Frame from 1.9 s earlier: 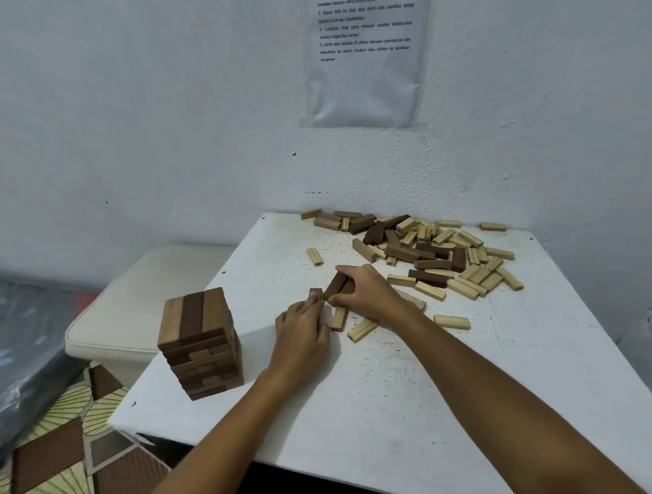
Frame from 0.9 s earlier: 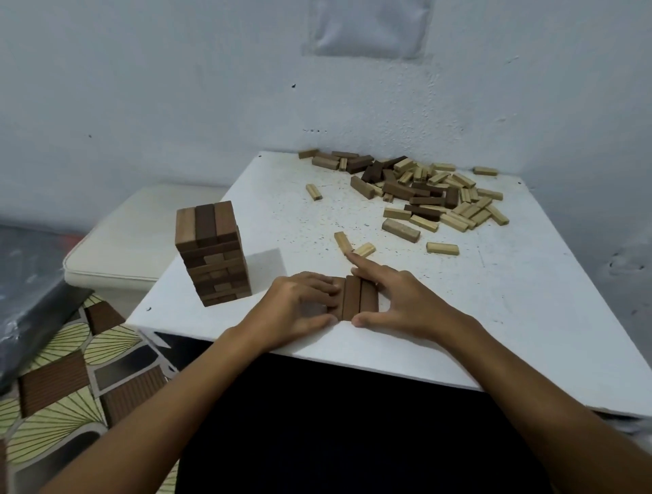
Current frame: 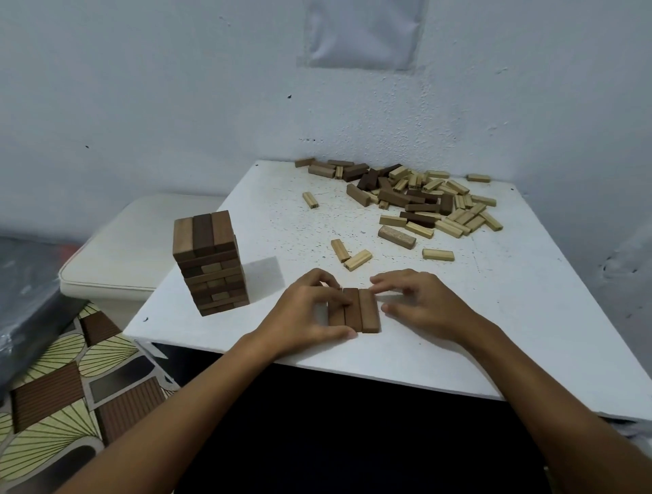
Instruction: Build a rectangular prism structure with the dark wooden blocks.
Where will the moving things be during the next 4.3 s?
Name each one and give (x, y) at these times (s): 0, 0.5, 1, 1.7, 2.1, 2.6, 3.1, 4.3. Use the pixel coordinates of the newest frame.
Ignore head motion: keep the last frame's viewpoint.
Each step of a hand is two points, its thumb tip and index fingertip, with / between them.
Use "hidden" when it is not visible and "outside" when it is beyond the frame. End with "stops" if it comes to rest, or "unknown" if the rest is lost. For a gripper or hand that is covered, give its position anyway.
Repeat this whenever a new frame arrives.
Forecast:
set of three brown wooden blocks: (354, 310) (353, 305) (353, 302) (352, 303) (353, 303) (358, 233) (229, 197) (202, 222)
left hand: (356, 331)/(353, 302) (353, 323)/(368, 285) (302, 255)/(318, 239) (345, 322)/(346, 287) (347, 323)/(344, 285) (351, 252)/(345, 206) (221, 215)/(216, 175) (192, 243)/(193, 206)
right hand: (382, 307)/(366, 288) (364, 318)/(368, 319) (405, 250)/(389, 234) (368, 317)/(363, 263) (365, 328)/(362, 259) (366, 261)/(373, 199) (244, 222)/(237, 158) (218, 241)/(205, 183)

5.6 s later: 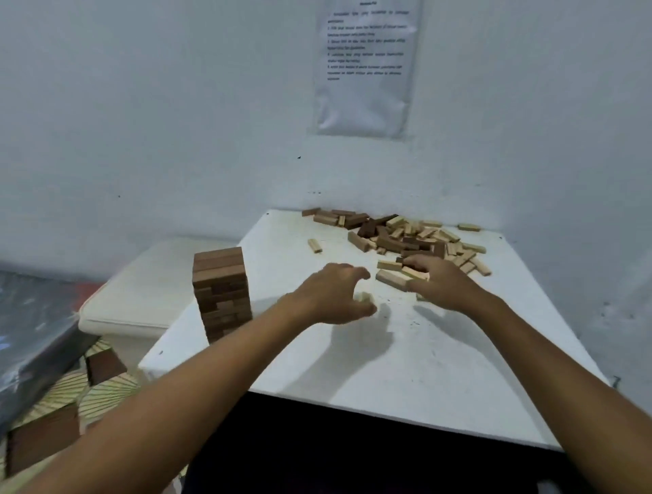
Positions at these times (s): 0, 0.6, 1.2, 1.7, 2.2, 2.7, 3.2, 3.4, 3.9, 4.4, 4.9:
set of two tan blocks and one dark block: hidden hidden hidden hidden hidden (409, 311) (392, 327) (390, 328) (387, 335) stops
left hand: (376, 304)/(368, 272) (392, 285)/(381, 258) (409, 294)/(405, 273) (403, 295)/(403, 285) (400, 295)/(399, 287) (390, 329)/(390, 302) (381, 342)/(380, 311) (384, 348)/(382, 309) (388, 353)/(390, 316) (384, 358)/(386, 317) (383, 361)/(381, 300)
right hand: (398, 282)/(401, 261) (426, 274)/(431, 257) (409, 264)/(411, 252) (412, 270)/(407, 255) (419, 274)/(423, 255) (414, 299)/(422, 294) (402, 326)/(400, 304) (402, 321)/(398, 300) (402, 348)/(393, 316) (399, 354)/(390, 317) (396, 361)/(391, 300)

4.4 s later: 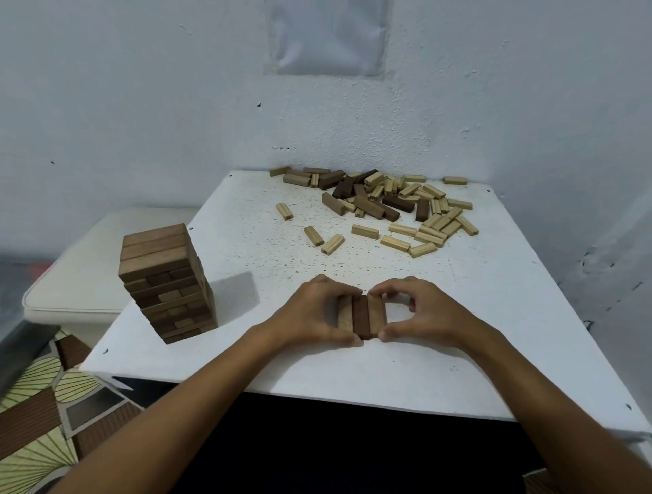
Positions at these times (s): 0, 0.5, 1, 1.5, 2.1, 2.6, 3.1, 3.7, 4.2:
set of two tan blocks and one dark block: (362, 317) (361, 316) (362, 316) (344, 222) (192, 212) (169, 230) (169, 235) stops
left hand: (361, 340)/(363, 292) (360, 343)/(357, 273) (360, 341)/(357, 271) (336, 258)/(333, 190) (169, 240)/(169, 175) (145, 258)/(146, 196) (147, 264)/(150, 204) (124, 234)/(144, 215) (136, 239)/(149, 222)
right hand: (377, 334)/(367, 292) (373, 342)/(368, 274) (364, 343)/(365, 266) (347, 255)/(346, 177) (187, 239)/(169, 161) (164, 255)/(140, 180) (158, 262)/(139, 187) (173, 231)/(162, 206) (169, 239)/(159, 216)

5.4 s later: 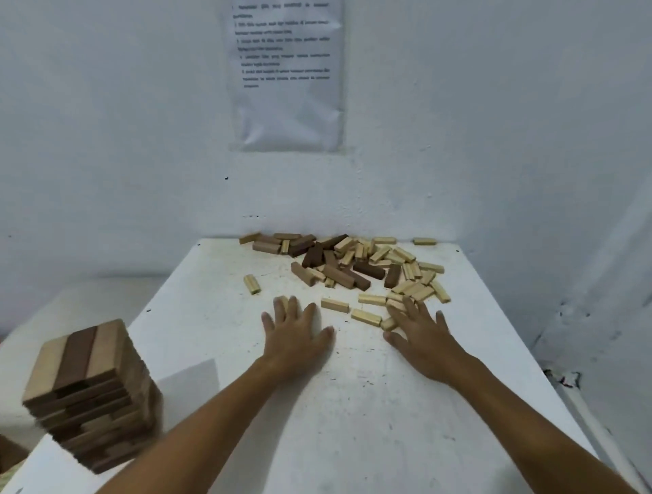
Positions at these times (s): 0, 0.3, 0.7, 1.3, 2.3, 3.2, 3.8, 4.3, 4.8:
set of three dark brown wooden blocks: hidden hidden hidden (306, 264) (322, 326) (311, 392) (316, 404) (319, 397) (321, 405)
left hand: (331, 324)/(314, 304) (312, 272)/(306, 265) (326, 257)/(328, 239) (304, 269)/(305, 255) (314, 339)/(321, 318) (302, 417)/(312, 376) (316, 434)/(312, 382) (333, 435)/(321, 384) (316, 394)/(335, 347)
right hand: (386, 329)/(389, 303) (378, 280)/(379, 269) (343, 244)/(339, 227) (333, 261)/(335, 254) (331, 301)/(338, 296) (308, 412)/(324, 361) (342, 429)/(325, 375) (346, 401)/(330, 386) (354, 382)/(343, 363)

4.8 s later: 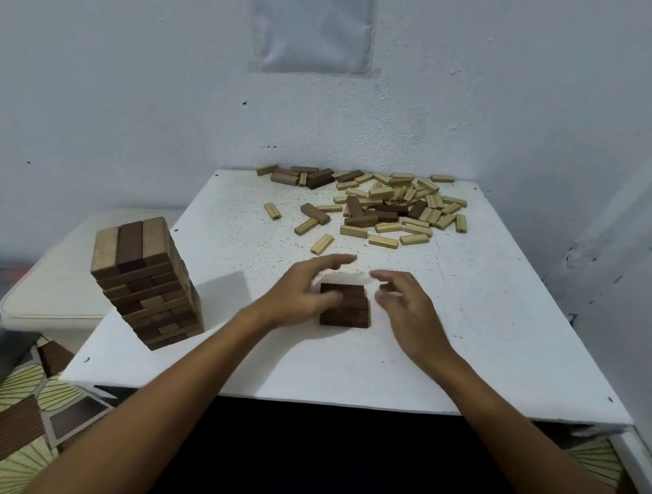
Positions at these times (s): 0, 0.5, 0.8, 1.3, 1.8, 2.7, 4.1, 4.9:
set of three dark brown wooden blocks: (344, 306) (344, 306) (343, 306) (344, 305) (345, 306) (346, 307) (133, 211) (124, 234)
left hand: (341, 294)/(358, 258) (294, 257)/(313, 243) (299, 257)/(320, 246) (299, 257)/(322, 248) (332, 330)/(334, 273) (332, 328)/(329, 273) (106, 234)/(109, 182) (101, 259)/(105, 211)
right hand: (375, 288)/(365, 272) (383, 255)/(382, 239) (379, 259)/(378, 242) (377, 256)/(378, 241) (358, 331)/(361, 261) (358, 326)/(364, 261) (156, 226)/(141, 162) (149, 249)/(131, 191)

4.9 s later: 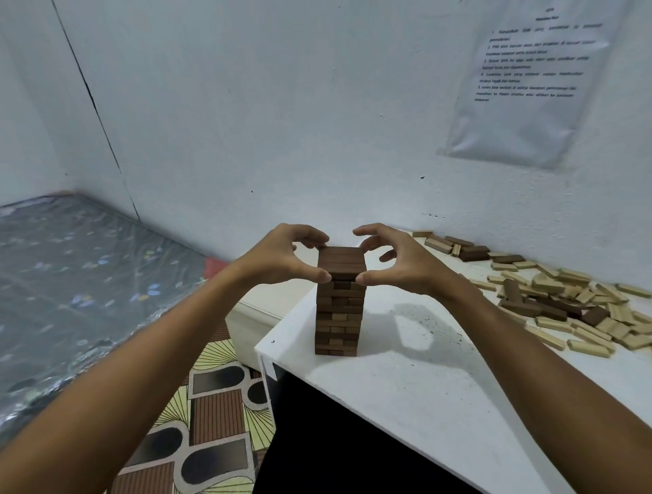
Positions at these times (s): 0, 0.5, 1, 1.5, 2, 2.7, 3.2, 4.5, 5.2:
pile of light and dark wooden blocks: (550, 294) (550, 294) (550, 294) (550, 294) (550, 294) (550, 294) (529, 287) (530, 298) (537, 312)
left hand: (332, 276)/(331, 243) (333, 278)/(331, 243) (332, 281)/(333, 244) (362, 236)/(354, 221) (524, 320)/(520, 290) (487, 274)/(478, 270) (467, 248)/(456, 234) (487, 264)/(470, 260) (476, 275)/(460, 276)
right hand: (356, 277)/(352, 233) (356, 278)/(350, 232) (356, 277)/(350, 231) (380, 234)/(376, 218) (522, 287)/(519, 271) (565, 313)/(563, 303) (515, 259)/(507, 250) (557, 273)/(562, 270) (610, 287)/(622, 289)

